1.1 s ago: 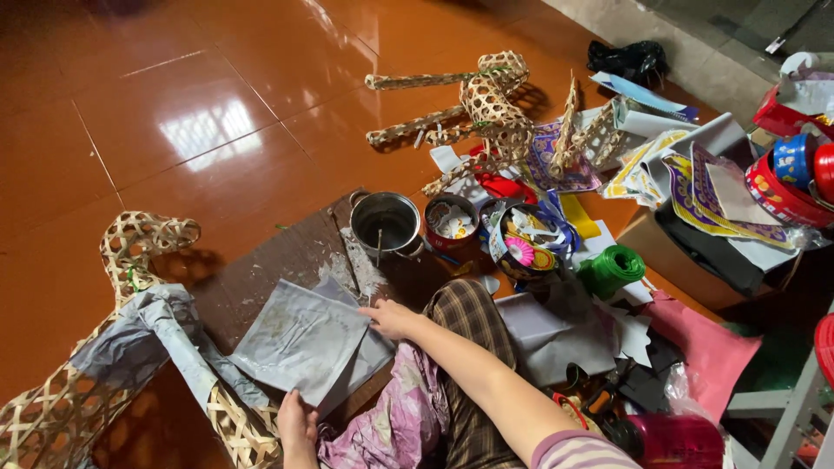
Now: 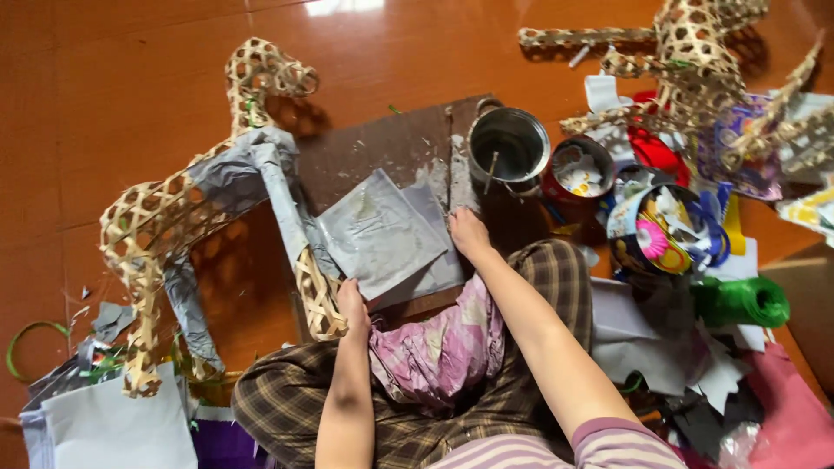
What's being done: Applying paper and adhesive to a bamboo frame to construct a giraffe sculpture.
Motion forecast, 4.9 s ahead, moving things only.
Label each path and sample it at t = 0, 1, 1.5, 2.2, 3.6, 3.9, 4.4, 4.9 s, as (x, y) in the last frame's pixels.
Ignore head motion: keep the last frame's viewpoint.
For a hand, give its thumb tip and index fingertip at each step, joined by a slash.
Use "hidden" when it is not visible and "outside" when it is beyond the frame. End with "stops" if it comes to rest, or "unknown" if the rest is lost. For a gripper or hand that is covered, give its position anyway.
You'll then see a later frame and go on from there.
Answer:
woven bamboo giraffe frame partly covered in grey paper: (208, 193) (208, 193) (208, 193) (208, 193) (225, 160) (229, 131) (306, 174) (327, 173)
glued grey paper sheet: (380, 234) (382, 236) (399, 251) (391, 200) (425, 292) (398, 337) (377, 429) (360, 305)
thin bamboo glue spreader: (450, 176) (517, 175) (503, 191) (480, 215) (555, 392) (530, 425) hidden hidden
left hand: (355, 273)/(349, 271) (370, 274)/(369, 271) (384, 275)/(385, 272) (230, 403)/(241, 387) (132, 308)/(148, 301) (137, 241)/(157, 226) (350, 318)/(360, 307) (301, 315)/(287, 286)
right hand: (449, 216)/(456, 219) (497, 213)/(499, 221) (464, 240)/(453, 237) (442, 222)/(447, 219) (465, 328)/(456, 318) (428, 386)/(411, 374) (368, 392)/(328, 406) (309, 244)/(279, 218)

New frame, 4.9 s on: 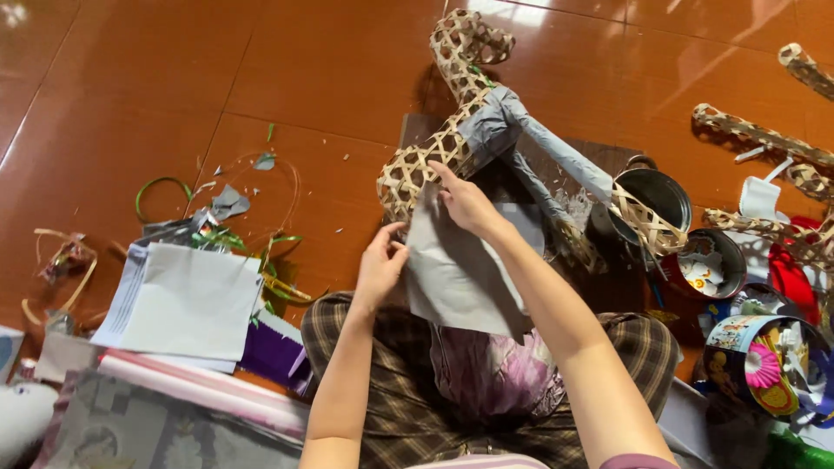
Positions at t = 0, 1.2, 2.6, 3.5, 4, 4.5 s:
woven bamboo giraffe frame partly covered in grey paper: (459, 146) (443, 157) (439, 145) (430, 163) (438, 158) (378, 144)
glued grey paper sheet: (459, 271) (435, 273) (428, 244) (418, 260) (426, 258) (401, 246)
left hand: (405, 255)/(404, 225) (408, 211)/(391, 185) (445, 236)/(406, 222) (445, 259)/(421, 243) (446, 259)/(422, 241) (416, 239)/(399, 231)
right hand: (438, 197)/(426, 163) (427, 234)/(441, 219) (439, 332)/(464, 268) (437, 264)/(442, 252) (453, 250)/(451, 248) (643, 240)/(643, 240)

